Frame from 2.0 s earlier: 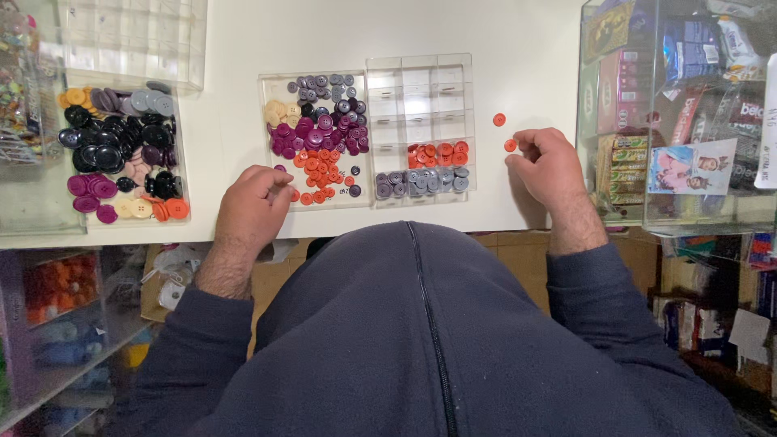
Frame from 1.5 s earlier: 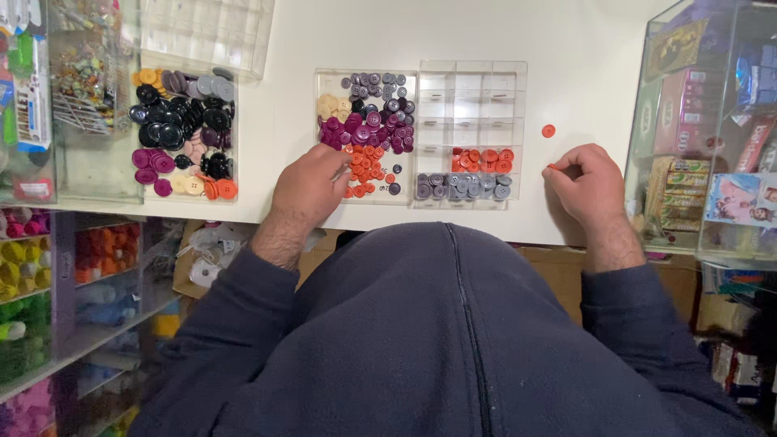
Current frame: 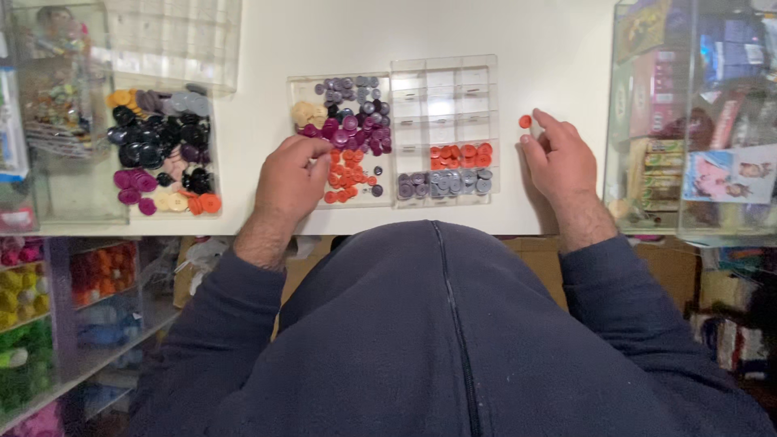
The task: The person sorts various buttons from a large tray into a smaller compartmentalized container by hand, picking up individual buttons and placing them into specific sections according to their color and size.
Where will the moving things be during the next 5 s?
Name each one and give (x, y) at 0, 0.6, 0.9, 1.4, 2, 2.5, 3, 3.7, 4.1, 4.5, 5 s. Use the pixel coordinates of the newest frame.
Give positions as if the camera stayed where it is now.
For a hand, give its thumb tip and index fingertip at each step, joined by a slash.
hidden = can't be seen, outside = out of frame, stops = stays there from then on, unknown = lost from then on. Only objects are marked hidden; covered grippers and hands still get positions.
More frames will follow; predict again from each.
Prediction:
orange button: (524, 121) (528, 156) hidden hidden hidden hidden hidden hidden hidden hidden hidden
small stack of orange buttons: hidden hidden hidden hidden hidden hidden hidden hidden hidden (463, 170) (537, 190)
left hand: (328, 158)/(331, 145) (303, 192)/(308, 189) (316, 196)/(314, 199) (340, 184)/(344, 179) (308, 176)/(312, 168) (322, 194)/(318, 197) (289, 202)/(288, 207) (294, 198)/(290, 197) (286, 198)/(288, 203) (293, 195)/(291, 200) (308, 186)/(304, 188)
right hand: (525, 140)/(535, 115) (526, 159)/(534, 159) (537, 155)/(544, 152) (494, 161)/(494, 157) (524, 188)/(525, 186) (368, 208)/(361, 198) (324, 198)/(329, 192) (327, 205)/(322, 198) (329, 198)/(323, 191) (458, 178)/(457, 163) (534, 192)/(538, 186)

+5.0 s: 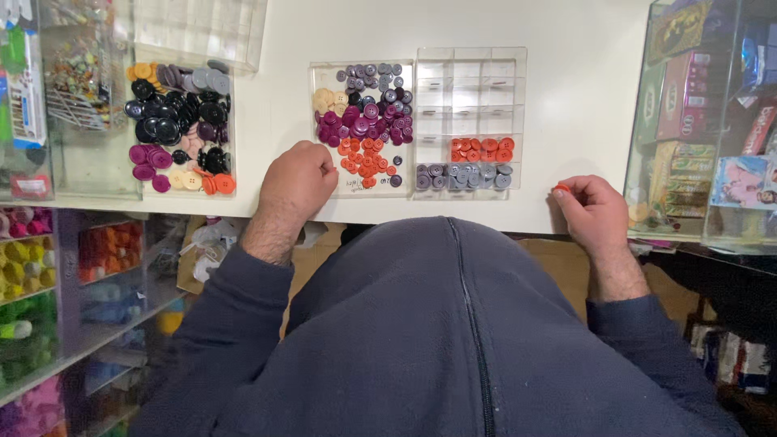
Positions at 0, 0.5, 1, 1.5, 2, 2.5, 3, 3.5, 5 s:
small stack of orange buttons: (562, 188) (563, 193) (565, 193) (496, 145) (552, 168) (494, 143) (583, 189) (525, 164) hidden
left hand: (331, 171)/(326, 172) (325, 171)/(331, 172) (331, 174)/(329, 176) (334, 167)/(335, 166) (460, 156)/(463, 149) (391, 182)/(391, 171) (449, 163)/(456, 152) (355, 194)/(356, 189) (371, 174)/(382, 169)
right hand: (559, 189)/(563, 184) (556, 194)/(562, 188) (559, 195)/(565, 186) (496, 152)/(494, 135) (560, 166)/(565, 158) (499, 145)/(503, 135) (580, 199)/(581, 184) (529, 167)/(528, 153) (545, 174)/(541, 173)

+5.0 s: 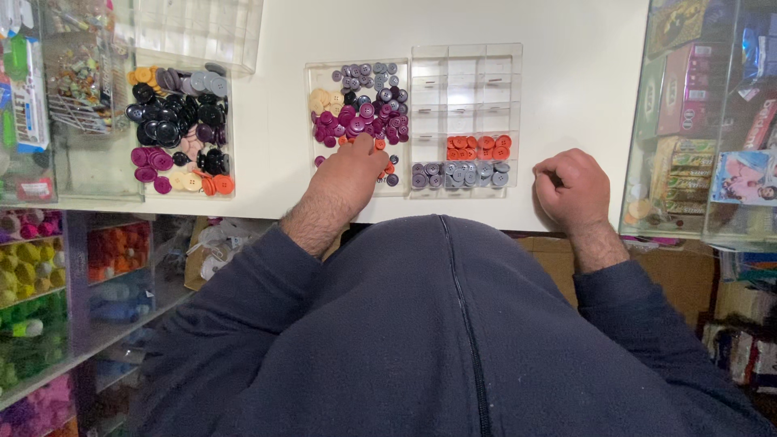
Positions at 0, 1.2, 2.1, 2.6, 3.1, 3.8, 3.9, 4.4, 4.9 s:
left hand: (367, 174)/(378, 168) (373, 162)/(378, 157) (556, 140)/(569, 133) (336, 172)/(339, 159) (356, 158)/(359, 149) (506, 148)/(509, 149) (541, 148)/(541, 148) (419, 131)/(421, 125) (348, 174)/(343, 159)
right hand: (542, 172)/(539, 170) (581, 193)/(582, 190) (584, 186)/(584, 183) (559, 171)/(572, 156) (549, 165)/(562, 157) (557, 174)/(565, 166) (558, 172)/(565, 166) (557, 170)/(565, 160) (545, 187)/(552, 179)

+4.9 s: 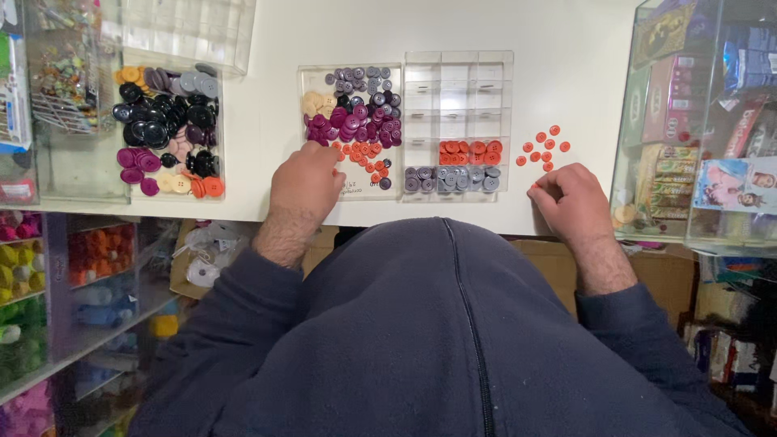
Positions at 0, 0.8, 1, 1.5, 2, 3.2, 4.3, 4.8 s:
left hand: (339, 177)/(334, 163) (350, 184)/(352, 181) (381, 167)/(384, 161) (343, 160)/(344, 149) (333, 170)/(331, 165) (365, 171)/(362, 168) (331, 163)/(327, 166) (401, 155)/(408, 146)
right hand: (533, 191)/(540, 183) (459, 165)/(454, 153) (531, 156)/(530, 150) (536, 172)/(545, 165) (529, 168)/(532, 158) (524, 154)/(528, 148) (491, 143)/(495, 138) (556, 162)/(558, 157)

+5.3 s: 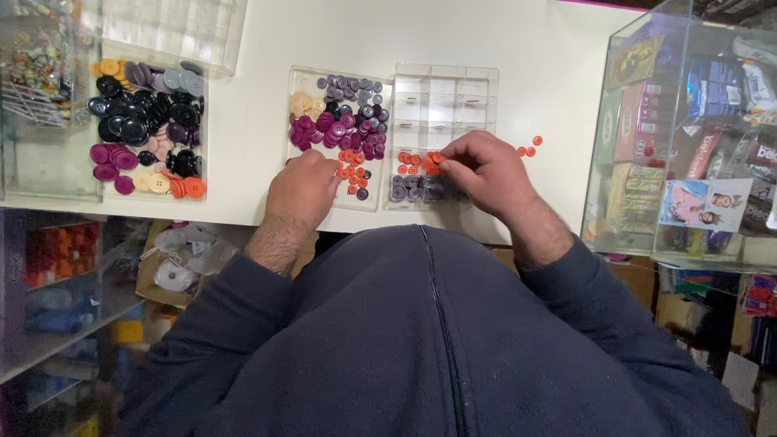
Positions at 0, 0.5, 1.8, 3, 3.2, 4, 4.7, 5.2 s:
left hand: (336, 181)/(334, 172) (338, 173)/(329, 177) (354, 170)/(354, 163) (340, 187)/(341, 175) (352, 191)/(353, 179) (399, 167)/(401, 162) (344, 187)/(345, 172) (347, 190)/(347, 181)
right hand: (444, 164)/(446, 156) (509, 181)/(510, 169) (451, 168)/(449, 160) (520, 194)/(523, 187) (511, 198)/(519, 194) (534, 164)/(538, 144) (540, 188)/(546, 179) (509, 188)/(512, 180)

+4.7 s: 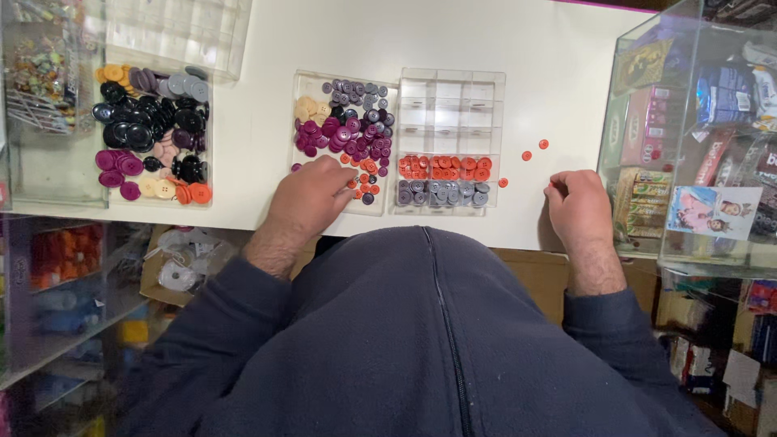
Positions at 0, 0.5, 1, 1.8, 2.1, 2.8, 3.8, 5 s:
left hand: (353, 192)/(354, 177) (354, 194)/(355, 185) (346, 191)/(335, 196) (385, 171)/(388, 164) (348, 180)/(347, 159) (333, 179)/(335, 179) (349, 182)/(355, 169) (356, 186)/(357, 182)
right hand: (548, 191)/(554, 182) (518, 192)/(522, 185) (513, 170)/(513, 164) (512, 193)/(510, 179) (505, 191)/(506, 185) (498, 196)/(507, 193) (529, 172)/(530, 160) (459, 170)/(456, 153)

